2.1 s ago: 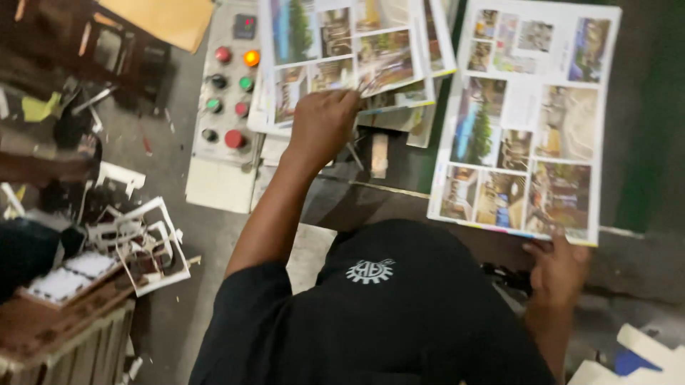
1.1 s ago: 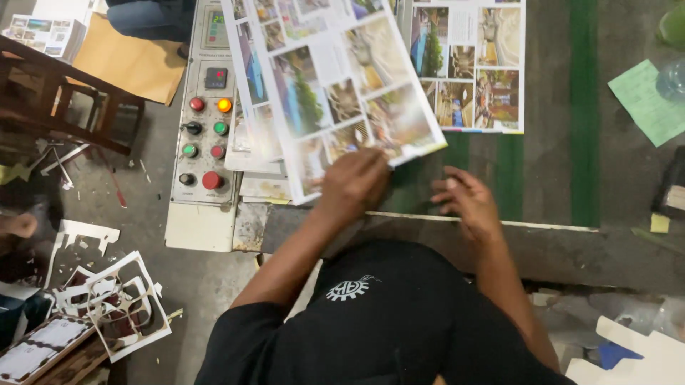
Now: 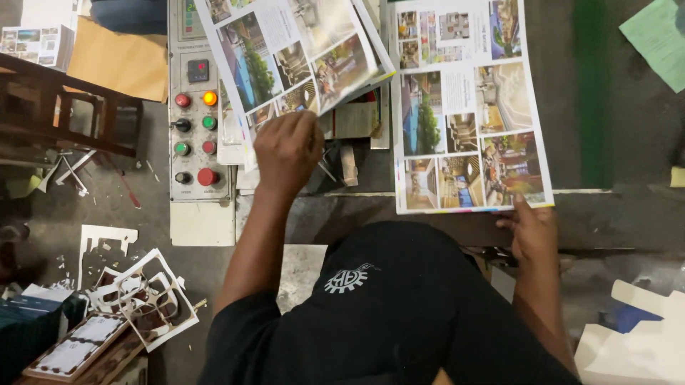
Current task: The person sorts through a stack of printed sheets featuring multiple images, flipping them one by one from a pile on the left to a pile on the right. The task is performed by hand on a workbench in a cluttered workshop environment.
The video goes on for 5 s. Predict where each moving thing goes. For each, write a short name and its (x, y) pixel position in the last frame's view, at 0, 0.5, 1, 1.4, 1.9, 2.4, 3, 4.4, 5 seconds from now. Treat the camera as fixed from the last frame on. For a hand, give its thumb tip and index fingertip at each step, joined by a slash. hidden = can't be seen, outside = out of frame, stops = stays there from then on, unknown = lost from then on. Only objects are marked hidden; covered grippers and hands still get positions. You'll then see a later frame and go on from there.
printed photo sheet: (469, 102) (454, 38) (454, 38) (454, 38) (454, 38) hidden hidden hidden hidden
printed photo sheet: (289, 43) (285, 51) (375, 65) (481, 87) (486, 107) (449, 65) (449, 74) hidden hidden
printed photo sheet: hidden hidden (254, 29) (254, 29) (294, 19) (284, 27) (339, 25) (456, 76) (449, 41)
printed photo sheet: hidden hidden hidden hidden hidden hidden hidden (274, 37) (273, 18)
left hand: (313, 121)/(310, 119) (315, 138)/(313, 128) (404, 180)/(405, 166) (357, 114)/(342, 88) (308, 98)/(301, 102) (296, 120)/(296, 119) (332, 103)/(335, 97) (317, 114)/(306, 96) (290, 114)/(289, 118)
right hand: (520, 195)/(516, 189) (508, 165)/(506, 159) (450, 157)/(443, 150) (545, 193)/(545, 183) (542, 202)/(540, 193) (482, 160)/(479, 157) (474, 233)/(473, 225) (502, 179)/(503, 174) (482, 131)/(479, 133)

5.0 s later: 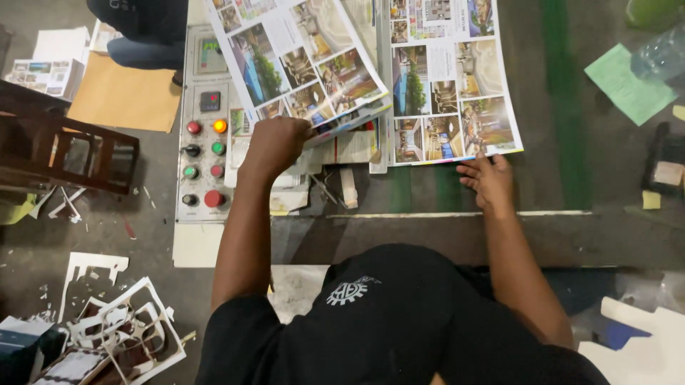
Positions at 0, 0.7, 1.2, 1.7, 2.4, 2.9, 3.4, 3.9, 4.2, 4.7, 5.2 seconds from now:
printed photo sheet: (449, 70) (458, 28) hidden hidden hidden hidden hidden hidden hidden hidden hidden
printed photo sheet: (294, 43) (374, 87) (462, 112) (456, 111) (468, 50) (468, 50) hidden hidden hidden hidden hidden
printed photo sheet: hidden (243, 61) (292, 45) (288, 41) (347, 88) (428, 103) (472, 122) (455, 95) (460, 55) stops
printed photo sheet: hidden hidden hidden hidden (293, 49) (293, 49) (293, 49) (302, 50) (292, 40) (289, 38) (383, 80)
left hand: (302, 131)/(301, 135) (388, 199)/(388, 186) (308, 139)/(298, 133) (290, 113)/(290, 115) (385, 200)/(387, 184) (318, 130)/(304, 109) (306, 126)/(297, 110) (296, 129)/(295, 132) (284, 118)/(281, 123) (276, 103)/(272, 103) (386, 189)/(382, 178)
right hand: (480, 153)/(477, 155) (445, 171)/(441, 168) (514, 212)/(513, 211) (489, 198)/(488, 201) (447, 185)/(439, 172) (502, 199)/(498, 193) (522, 226)/(519, 220) (488, 193)/(485, 192) (493, 184)/(494, 173) (449, 187)/(444, 177) (440, 163)/(434, 161)

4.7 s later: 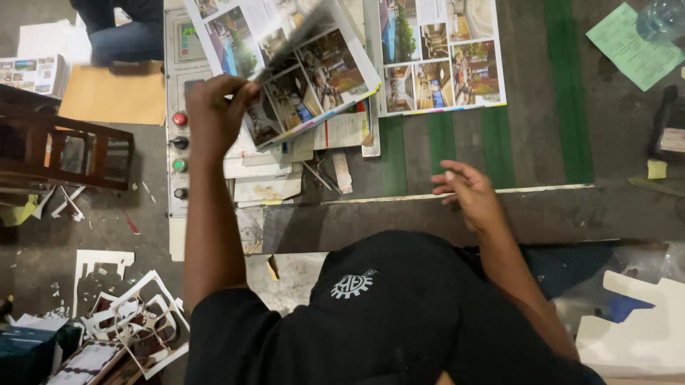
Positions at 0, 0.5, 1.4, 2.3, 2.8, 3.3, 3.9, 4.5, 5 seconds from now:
printed photo sheet: (268, 27) (371, 66) (449, 97) (462, 38) hidden hidden hidden hidden hidden
printed photo sheet: (310, 80) (310, 80) (282, 44) (331, 71) (433, 88) (453, 105) (433, 40) (433, 40) hidden
printed photo sheet: hidden hidden hidden (232, 60) (232, 60) (272, 34) (264, 35) (376, 92) (452, 108)
printed photo sheet: hidden hidden hidden hidden hidden hidden hidden (239, 52) (279, 37)
left hand: (262, 97)/(258, 97) (380, 181)/(376, 170) (286, 118)/(286, 122) (385, 190)/(386, 175) (309, 129)/(292, 114) (274, 100)/(277, 100) (289, 125)/(289, 117) (358, 160)/(356, 150) (300, 129)/(290, 125)
right hand: (448, 175)/(442, 164) (437, 151)/(431, 149) (482, 188)/(478, 186) (436, 160)/(430, 154) (512, 191)/(508, 184) (510, 206)/(506, 201) (489, 162)/(486, 154) (469, 169)/(463, 163) (519, 207)/(514, 203)

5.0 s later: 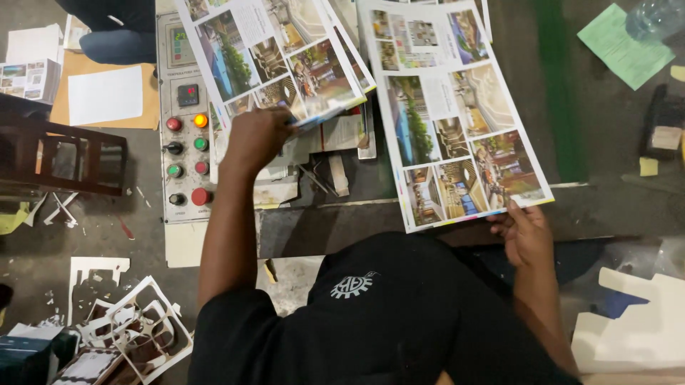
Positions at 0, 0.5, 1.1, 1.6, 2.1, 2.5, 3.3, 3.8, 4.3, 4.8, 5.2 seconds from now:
printed photo sheet: (447, 107) (446, 101) (437, 56) (437, 56) hidden hidden hidden hidden hidden hidden hidden
printed photo sheet: (273, 37) (277, 44) (291, 72) (367, 89) (457, 101) (454, 114) (432, 51) (432, 51) hidden hidden hidden
printed photo sheet: hidden hidden hidden (236, 69) (279, 49) (277, 42) (294, 70) (369, 88) (459, 98) (447, 108) (437, 71)
printed photo sheet: hidden hidden hidden hidden hidden hidden hidden (244, 81) (283, 52) (288, 50) (289, 56)
left hand: (296, 129)/(285, 126) (296, 125)/(294, 122) (326, 153)/(324, 145) (361, 167)/(361, 158) (308, 138)/(293, 136) (288, 116)/(288, 116) (341, 156)/(339, 148) (359, 167)/(359, 161) (304, 138)/(296, 141) (293, 130)/(295, 126) (305, 141)/(304, 137)
right hand: (513, 203)/(509, 199) (496, 197)/(493, 195) (475, 179)/(470, 170) (461, 169)/(454, 164) (520, 206)/(514, 197) (510, 209)/(505, 206) (465, 178)/(460, 168) (463, 170)/(457, 163) (521, 203)/(517, 196) (498, 201)/(495, 197) (484, 165)/(479, 164)

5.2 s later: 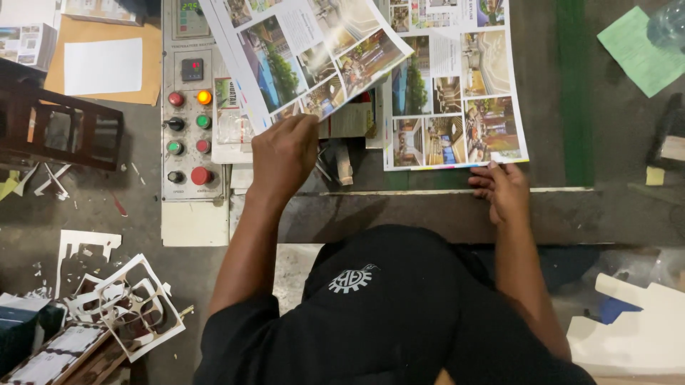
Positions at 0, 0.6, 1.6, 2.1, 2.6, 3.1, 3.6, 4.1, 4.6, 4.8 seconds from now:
printed photo sheet: (453, 64) (484, 51) hidden hidden hidden hidden hidden hidden hidden hidden
printed photo sheet: (305, 37) (390, 65) (473, 113) (456, 73) (485, 61) hidden hidden hidden hidden hidden
printed photo sheet: hidden (254, 48) (286, 14) (305, 36) (384, 66) (447, 89) (475, 113) (457, 89) (455, 40) (455, 40)
printed photo sheet: hidden hidden hidden hidden (271, 45) (271, 45) (301, 24) (302, 42) (302, 68) (374, 70)
left hand: (315, 129)/(315, 124) (393, 182)/(391, 165) (284, 84)/(287, 88) (311, 126)/(313, 124) (398, 193)/(398, 180) (316, 124)/(298, 108) (288, 91)/(280, 98) (308, 117)/(304, 124) (364, 171)/(362, 165) (401, 198)/(396, 189)
right hand: (492, 164)/(487, 163) (464, 160)/(456, 158) (514, 210)/(507, 205) (492, 163)/(487, 165) (450, 177)/(442, 163) (504, 194)/(500, 187) (514, 211)/(510, 206) (481, 187)/(478, 186) (465, 176)/(459, 165) (464, 166)/(454, 165)

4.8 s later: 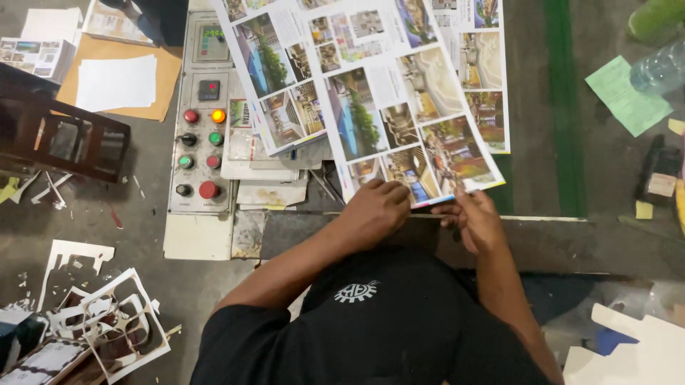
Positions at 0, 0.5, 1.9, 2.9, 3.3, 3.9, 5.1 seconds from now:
printed photo sheet: (394, 94) (446, 125) (456, 79) (456, 79) hidden hidden hidden
printed photo sheet: (268, 59) (268, 59) (342, 74) (467, 138) (467, 140) (461, 95) (461, 95)
printed photo sheet: hidden hidden hidden (306, 36) (318, 54) (329, 70) (450, 141)
printed photo sheet: hidden hidden hidden hidden (364, 99) hidden (300, 42)
left hand: (404, 217)/(399, 208) (319, 135)/(303, 112) (360, 175)/(360, 168) (317, 128)/(303, 124) (315, 117)/(312, 122) (341, 151)/(339, 149) (310, 137)/(297, 132)
right hand: (461, 193)/(452, 192) (500, 220)/(497, 219) (475, 203)/(468, 193) (511, 229)/(507, 228) (502, 237)/(497, 235) (487, 199)/(482, 195) (500, 233)/(496, 231)

